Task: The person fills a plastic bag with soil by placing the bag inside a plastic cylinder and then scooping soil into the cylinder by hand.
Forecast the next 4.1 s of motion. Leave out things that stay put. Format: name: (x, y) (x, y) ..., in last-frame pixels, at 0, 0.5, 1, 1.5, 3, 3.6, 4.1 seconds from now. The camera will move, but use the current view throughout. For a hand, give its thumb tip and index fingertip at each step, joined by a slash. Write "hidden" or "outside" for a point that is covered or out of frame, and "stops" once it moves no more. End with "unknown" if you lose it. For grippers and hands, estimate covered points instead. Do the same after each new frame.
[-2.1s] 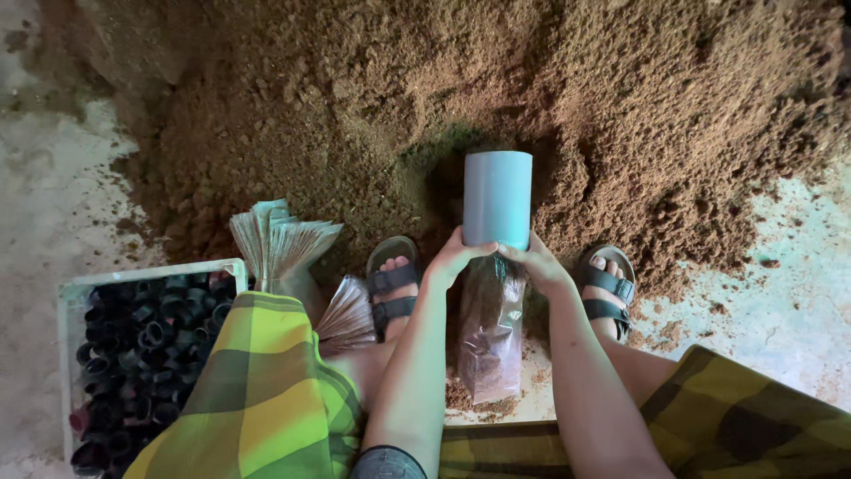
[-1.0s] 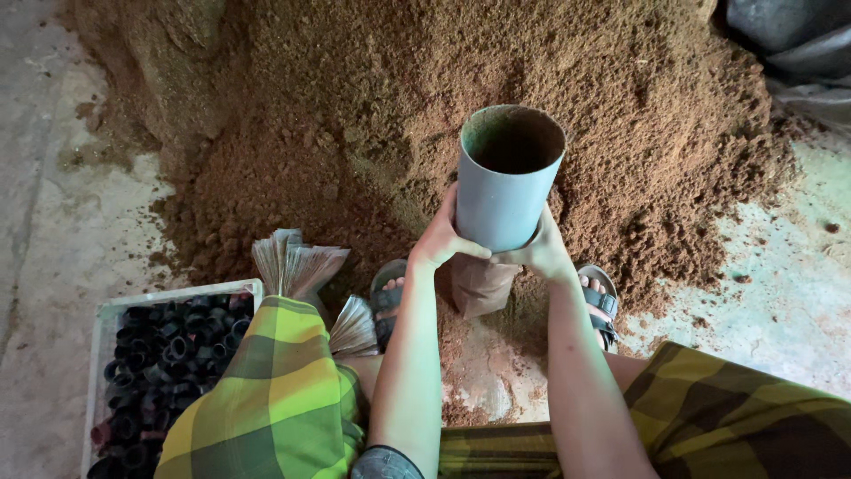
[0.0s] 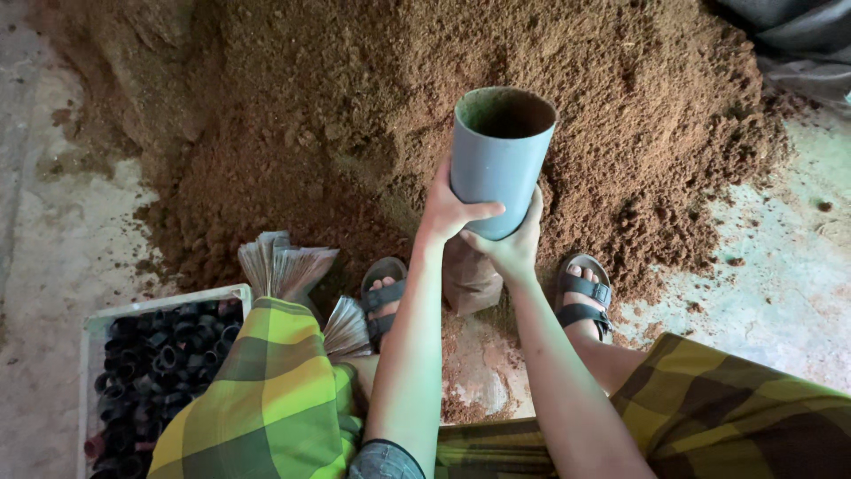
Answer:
gray-blue plastic cylinder: (500, 162) (499, 165) (485, 170) (472, 221) (451, 181) (451, 177) (451, 175)
clear plastic bag with soil: (472, 277) (474, 276) (478, 292) (487, 338) (464, 293) stops
left hand: (501, 211)/(467, 151) (503, 218)/(475, 156) (452, 189)/(478, 217) (448, 253)/(451, 262) (463, 227)/(434, 201) (462, 217)/(434, 195) (461, 216)/(432, 193)
right hand: (461, 236)/(535, 180) (461, 237)/(538, 177) (459, 228)/(516, 183) (458, 265)/(494, 244) (439, 216)/(462, 193) (439, 207)/(459, 196) (444, 216)/(462, 199)

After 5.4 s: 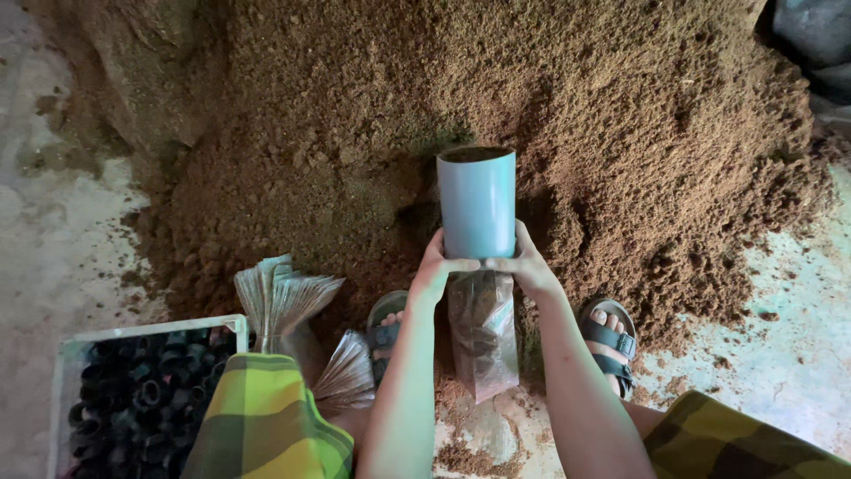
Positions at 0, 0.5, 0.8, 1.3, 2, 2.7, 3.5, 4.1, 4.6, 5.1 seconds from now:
gray-blue plastic cylinder: (477, 204) (502, 240) (523, 230) (532, 235) (477, 271) (482, 265) (499, 240) (502, 238) (533, 214) (549, 221)
clear plastic bag with soil: (484, 333) (489, 363) (495, 354) (507, 376) (486, 401) (485, 392) (491, 369) (489, 370) (495, 339) (493, 328)
left hand: (484, 265)/(461, 222) (491, 320)/(469, 233) (503, 324)/(487, 228) (529, 314)/(494, 237) (484, 300)/(461, 302) (490, 298)/(464, 298) (500, 275)/(479, 270) (513, 280)/(479, 257) (521, 298)/(487, 213) (524, 320)/(501, 205)
right hand: (481, 262)/(498, 215) (490, 323)/(508, 248) (510, 320)/(532, 235) (521, 313)/(527, 253) (479, 303)/(483, 306) (483, 293)/(492, 303) (499, 275)/(505, 282) (501, 278)/(509, 278) (509, 300)/(551, 216) (511, 313)/(549, 222)

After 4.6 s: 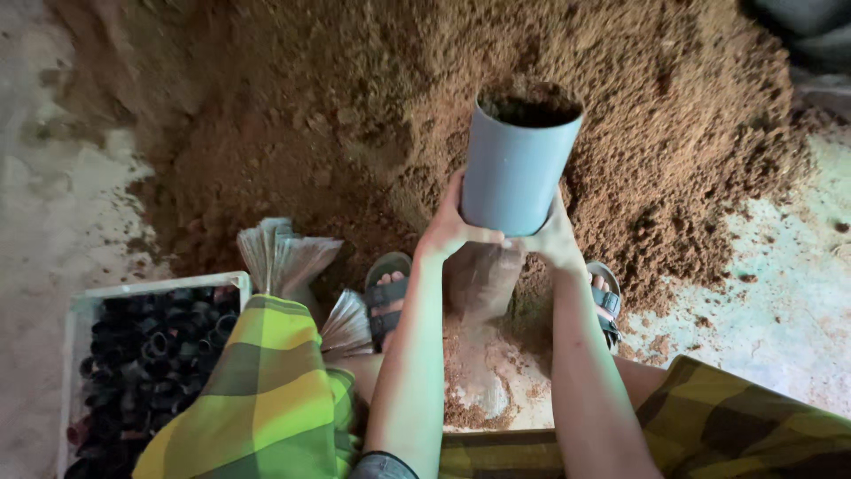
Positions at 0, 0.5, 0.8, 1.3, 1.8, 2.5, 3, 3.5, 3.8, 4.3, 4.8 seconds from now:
gray-blue plastic cylinder: (519, 162) (532, 163) (530, 154) (510, 175) (463, 252) (444, 213) (455, 216) (515, 170) (522, 174) (525, 181) (524, 173)
clear plastic bag with soil: (484, 281) (481, 266) (477, 256) (488, 314) (483, 368) (467, 335) (465, 344) (490, 288) (492, 284) stops
left hand: (507, 238)/(476, 164) (508, 253)/(488, 150) (501, 245)/(482, 149) (514, 233)/(477, 184) (482, 283)/(455, 279) (454, 241)/(430, 248) (473, 263)/(444, 242) (508, 267)/(476, 178) (509, 271)/(487, 177) (503, 266)/(490, 176) (514, 260)/(491, 168)
right hand: (497, 244)/(536, 168) (498, 254)/(533, 167) (500, 239)/(535, 158) (490, 245)/(512, 190) (471, 293)/(470, 284) (445, 248)/(453, 242) (447, 268)/(467, 235) (499, 258)/(539, 171) (511, 258)/(556, 160) (516, 257)/(553, 167) (512, 260)/(554, 158)

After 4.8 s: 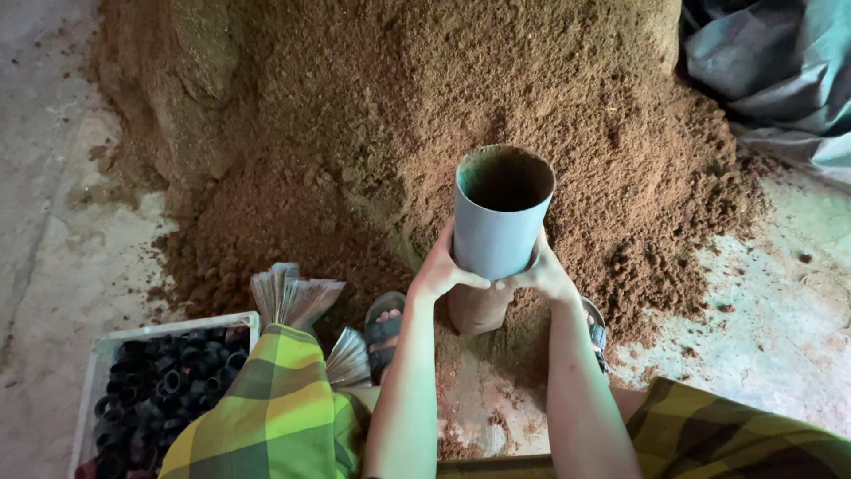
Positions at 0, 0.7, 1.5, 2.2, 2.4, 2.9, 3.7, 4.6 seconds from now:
gray-blue plastic cylinder: (500, 213) (507, 209) (462, 254) (485, 230) (494, 214) (504, 201) stops
clear plastic bag with soil: (479, 309) (489, 333) (473, 365) (477, 338) (481, 317) (485, 305) (483, 308) (474, 297)
left hand: (495, 287)/(472, 210) (502, 276)/(477, 228) (470, 276)/(447, 289) (490, 263)/(465, 253) (494, 251)/(471, 233) (503, 240)/(480, 216) (492, 280)/(469, 206) (486, 276)/(474, 211)
right hand: (496, 289)/(525, 201) (500, 280)/(518, 220) (465, 281)/(473, 283) (478, 264)/(492, 255) (479, 247)/(497, 236) (486, 237)/(504, 222) (489, 282)/(524, 218) (483, 284)/(519, 213)

